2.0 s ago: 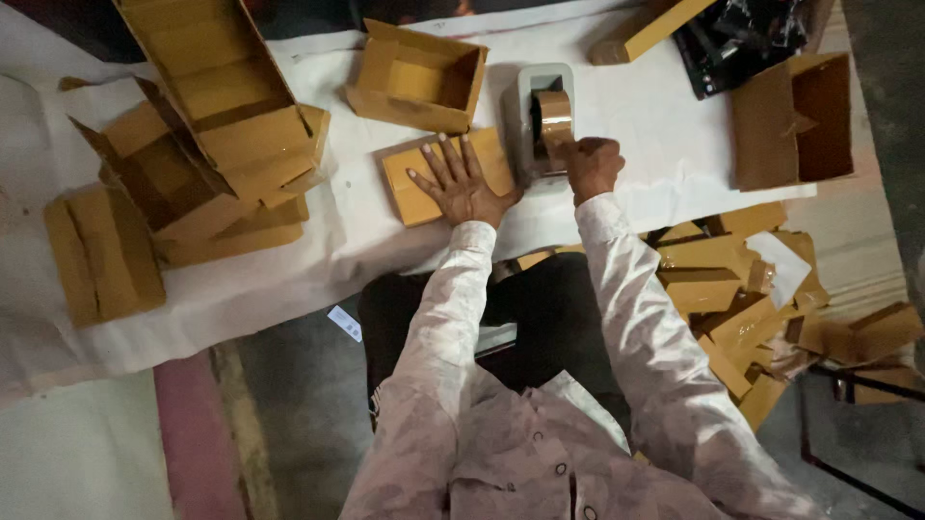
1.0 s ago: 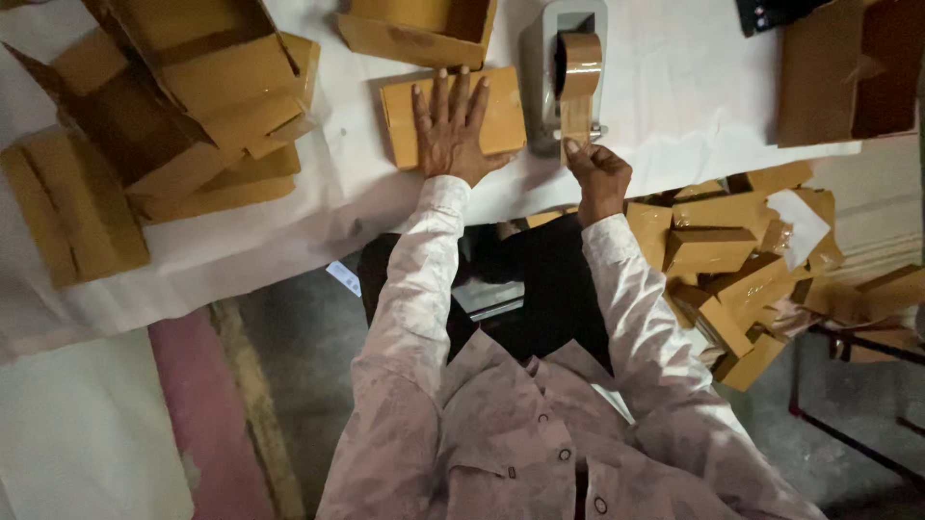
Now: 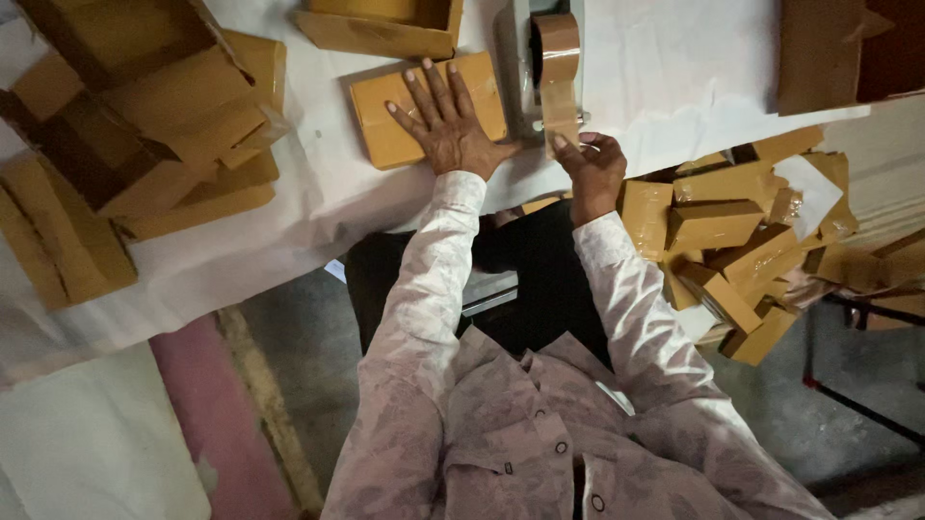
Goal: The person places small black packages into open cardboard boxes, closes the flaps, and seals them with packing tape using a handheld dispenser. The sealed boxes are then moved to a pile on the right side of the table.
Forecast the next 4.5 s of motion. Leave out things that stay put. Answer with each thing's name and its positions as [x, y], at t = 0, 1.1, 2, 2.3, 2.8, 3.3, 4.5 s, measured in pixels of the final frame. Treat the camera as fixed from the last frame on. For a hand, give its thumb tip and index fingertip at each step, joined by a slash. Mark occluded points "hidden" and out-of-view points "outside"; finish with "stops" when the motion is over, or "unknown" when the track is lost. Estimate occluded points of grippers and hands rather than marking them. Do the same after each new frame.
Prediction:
left hand: [532, 145]/[446, 65] [433, 171]/[394, 94] [434, 173]/[403, 97] [440, 155]/[394, 84] [525, 152]/[430, 75] [525, 144]/[432, 78] [490, 144]/[448, 73]
right hand: [561, 139]/[580, 135] [447, 105]/[439, 76] [424, 192]/[425, 105] [438, 213]/[453, 150] [558, 97]/[566, 105] [562, 117]/[561, 123] [520, 139]/[538, 106]

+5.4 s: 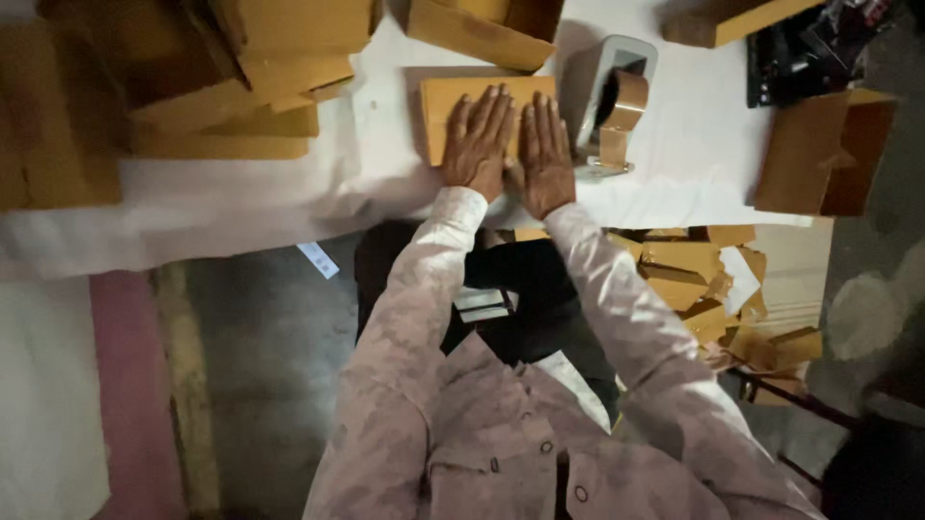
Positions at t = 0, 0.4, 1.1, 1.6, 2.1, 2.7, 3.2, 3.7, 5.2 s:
small flat taped cardboard box: [488, 121] [480, 126] [484, 139] [491, 159] [478, 154] [494, 171] [479, 161] [475, 162] [486, 159]
left hand: [507, 157]/[511, 110] [502, 152]/[502, 104] [526, 173]/[473, 99] [541, 183]/[535, 127] [488, 129]/[444, 102] [550, 212]/[574, 149] [549, 199]/[562, 157] [545, 197]/[571, 151] [505, 208]/[505, 122]
right hand: [506, 166]/[534, 116] [481, 172]/[514, 113] [593, 160]/[596, 162] [630, 159]/[638, 158] [522, 196]/[542, 165] [618, 183]/[633, 175] [609, 159]/[621, 158] [594, 190]/[619, 191] [533, 126]/[539, 102]

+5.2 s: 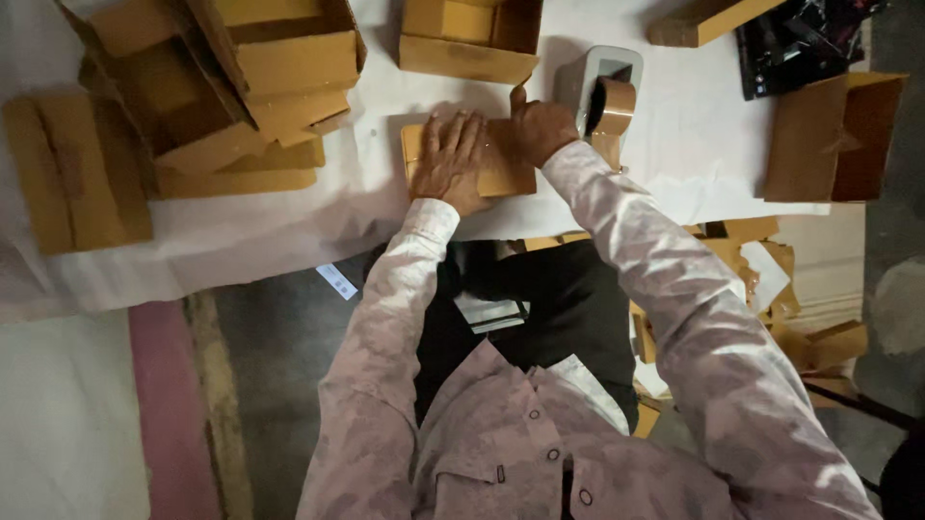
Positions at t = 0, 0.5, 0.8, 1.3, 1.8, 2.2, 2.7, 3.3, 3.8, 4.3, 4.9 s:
small flat taped cardboard box: [468, 159] [462, 162] [463, 163] [467, 157] [464, 150] [471, 155] [503, 167] [499, 183] [491, 196] [484, 198] [474, 141]
left hand: [494, 205]/[482, 121] [486, 195]/[476, 118] [482, 207]/[449, 121] [466, 206]/[440, 127] [477, 202]/[456, 114] [481, 202]/[452, 112] [475, 199]/[446, 172] [532, 152]/[528, 109] [464, 142]/[441, 136] [462, 160]/[440, 160] [474, 121]/[466, 87]
right hand: [518, 122]/[522, 98] [475, 196]/[497, 139] [457, 168]/[494, 111] [449, 225]/[473, 158] [454, 149]/[484, 94] [461, 134]/[489, 97] [449, 137]/[475, 84] [475, 198]/[484, 157] [489, 205]/[517, 163] [470, 174]/[487, 134] [479, 126]/[504, 85]

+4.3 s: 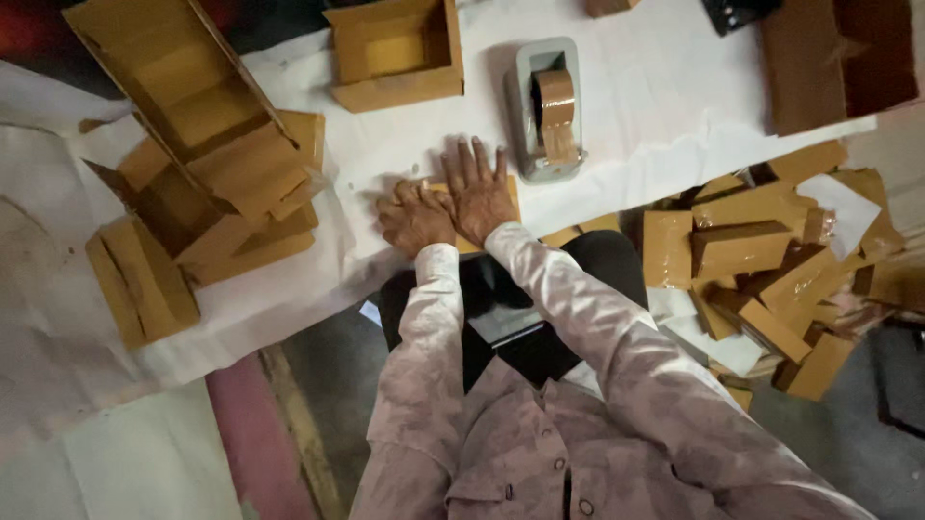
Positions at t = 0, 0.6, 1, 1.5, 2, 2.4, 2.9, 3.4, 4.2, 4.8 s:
small flat taped cardboard box: [460, 215] [434, 166] [437, 161] [450, 169] [433, 167] [436, 150] [437, 178] [435, 175] [446, 166] [433, 173]
left hand: [427, 187]/[410, 191] [428, 148]/[411, 121] [432, 131]/[418, 131] [451, 148]/[421, 134] [424, 192]/[418, 159] [404, 165]/[382, 142] [403, 167]/[389, 154] [392, 166]/[382, 153] [430, 209]/[426, 207] [446, 170]/[390, 132]
right hand: [440, 197]/[448, 155] [433, 152]/[448, 107] [437, 126]/[451, 111] [450, 132]/[474, 115] [484, 192]/[474, 150] [448, 195]/[445, 171] [442, 137]/[453, 115] [468, 134]/[483, 121] [467, 207]/[493, 175] [468, 137]/[469, 105]

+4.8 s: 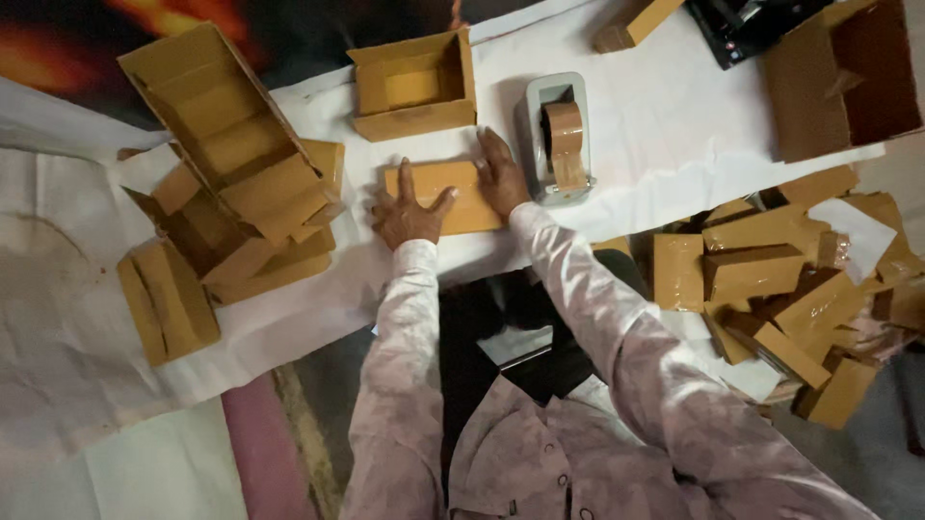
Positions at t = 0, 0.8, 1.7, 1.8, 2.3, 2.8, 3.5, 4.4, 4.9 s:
small flat taped cardboard box: [445, 198] [443, 192] [746, 283] [761, 315] [766, 247] hidden hidden hidden hidden
long narrow closed cardboard box: [637, 23] [637, 23] [637, 23] [637, 23] [637, 23] [637, 23] outside hidden hidden
left hand: [457, 195]/[405, 161] [454, 188]/[398, 165] [458, 302]/[437, 283] [457, 301]/[427, 280] [446, 299]/[409, 281] [437, 292]/[401, 291] [446, 292]/[412, 297] [440, 284]/[406, 291] [447, 290]/[411, 291]
right hand: [479, 165]/[480, 136] [485, 203]/[509, 177] [765, 309]/[754, 303] [774, 325]/[763, 318] [727, 260]/[715, 262] [623, 153]/[627, 148] [671, 36]/[686, 28] [476, 181]/[475, 172] [783, 6]/[823, 1]

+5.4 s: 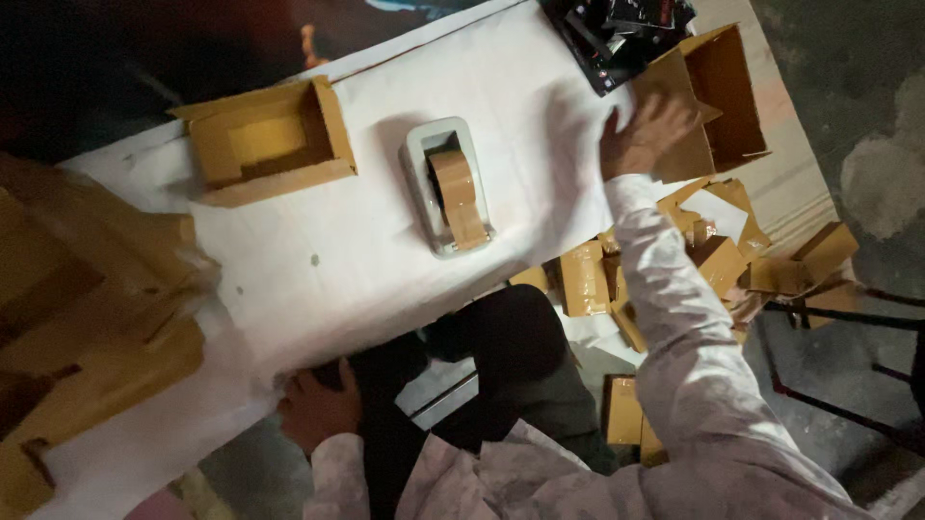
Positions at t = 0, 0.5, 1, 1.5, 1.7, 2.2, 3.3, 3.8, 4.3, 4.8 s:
open cardboard box: [704, 104] [634, 142] [283, 214] [288, 227] stops
bunch of black ULTRA packages: [645, 12] [645, 12] [645, 12] [645, 12] outside [636, 4] [505, 153] stops
stack of black ULTRA packages: [607, 46] [607, 46] [607, 46] [607, 46] [607, 46] [607, 46] [616, 10] [574, 61] [536, 85] [517, 100]
left hand: [344, 357]/[297, 369] [339, 346]/[300, 357] [331, 349]/[293, 359] [345, 357]/[304, 367] [344, 362]/[302, 376] [342, 360]/[302, 370] [336, 361]/[298, 367] [332, 357]/[301, 367] [333, 352]/[299, 358] [332, 338]/[304, 348]
right hand: [616, 112]/[653, 92] [616, 198]/[614, 199] [320, 238]/[306, 221] [585, 58]/[669, 31] outside/[664, 12] [641, 48]/[623, 42] [636, 46]/outside [610, 114]/[646, 32] [562, 122]/[611, 46] [544, 123]/[602, 71]

